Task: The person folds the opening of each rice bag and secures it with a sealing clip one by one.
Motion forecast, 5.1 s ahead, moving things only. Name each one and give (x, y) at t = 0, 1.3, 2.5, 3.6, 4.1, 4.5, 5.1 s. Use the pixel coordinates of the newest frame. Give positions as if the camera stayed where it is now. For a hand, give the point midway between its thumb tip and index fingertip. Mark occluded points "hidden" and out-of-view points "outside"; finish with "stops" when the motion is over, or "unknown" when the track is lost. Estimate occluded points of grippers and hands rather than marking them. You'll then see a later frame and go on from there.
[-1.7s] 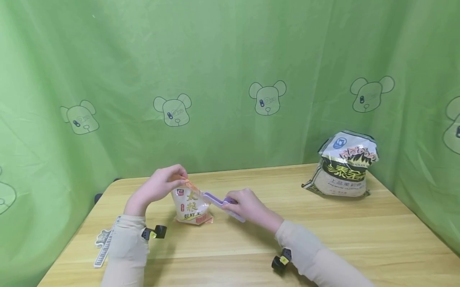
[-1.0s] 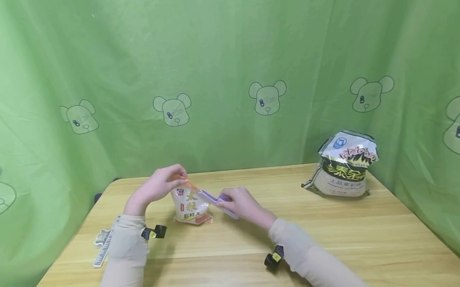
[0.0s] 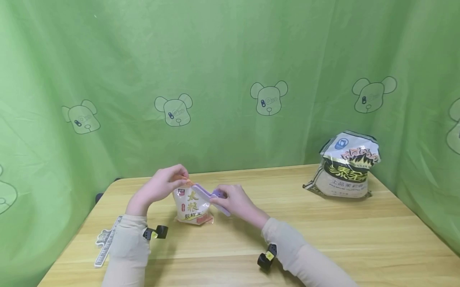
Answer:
purple sealing clip: (212, 199) (215, 199) (212, 195) (208, 195) (207, 193) (207, 192) (200, 189)
left hand: (199, 180) (198, 181) (199, 182) (184, 178) stops
right hand: (223, 197) (230, 200) (227, 196) (225, 195) (224, 192) (222, 191) (216, 188)

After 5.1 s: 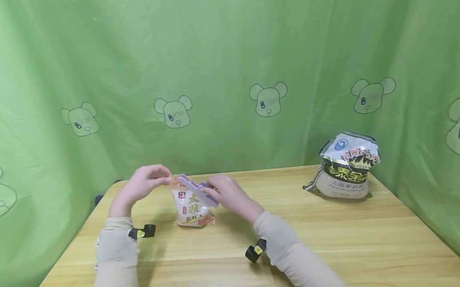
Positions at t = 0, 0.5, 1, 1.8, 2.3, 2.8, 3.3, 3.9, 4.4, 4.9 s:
left hand: (184, 178) (184, 178) (183, 178) (179, 166) (195, 159) (220, 156) (244, 152) (270, 148) (289, 146) (299, 147)
right hand: (216, 189) (213, 188) (214, 187) (222, 177) (239, 171) (262, 173) (291, 165) (330, 152) (363, 146) (378, 152)

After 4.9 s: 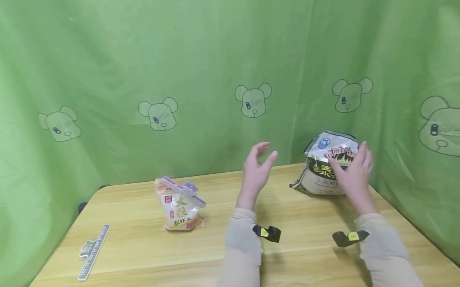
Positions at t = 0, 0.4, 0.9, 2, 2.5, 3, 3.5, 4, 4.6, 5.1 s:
large black and white rice bag: (327, 163) (327, 163) (329, 163) (330, 164) (323, 164) (315, 165) (310, 166) (304, 167) (297, 169) (290, 171)
left hand: (283, 147) (292, 151) (309, 159) (321, 164) (315, 165) (306, 166) (300, 167) unknown
right hand: (358, 149) (357, 153) (353, 156) (351, 159) (344, 160) (338, 164) (334, 167) unknown

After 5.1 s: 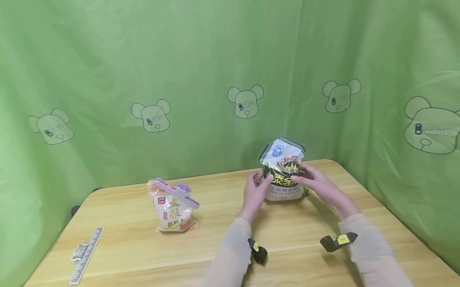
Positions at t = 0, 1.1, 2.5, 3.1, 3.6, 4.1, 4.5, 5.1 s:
large black and white rice bag: (281, 171) (267, 176) (246, 186) (239, 192) stops
left hand: (275, 172) (261, 178) (241, 189) (233, 193) (232, 191) (225, 177) (223, 161) (227, 161)

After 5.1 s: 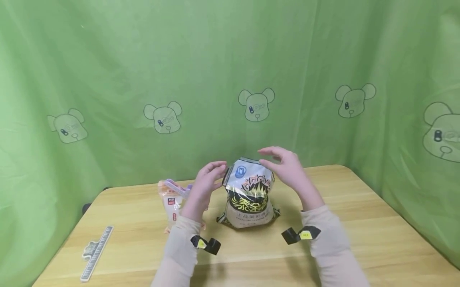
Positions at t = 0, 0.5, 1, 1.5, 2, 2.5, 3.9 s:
left hand: (237, 164) (237, 166) (240, 167) (239, 167) (242, 169) (244, 172) (253, 173)
right hand: (270, 156) (265, 161) (259, 166) (262, 162) (261, 162) (261, 166) (256, 170)

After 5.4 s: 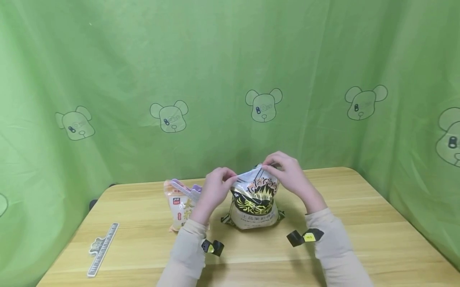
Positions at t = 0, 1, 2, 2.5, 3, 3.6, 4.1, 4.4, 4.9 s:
left hand: (248, 177) (232, 168) (190, 165) (171, 181) (160, 189) (138, 197) (127, 213) (121, 226) (120, 234)

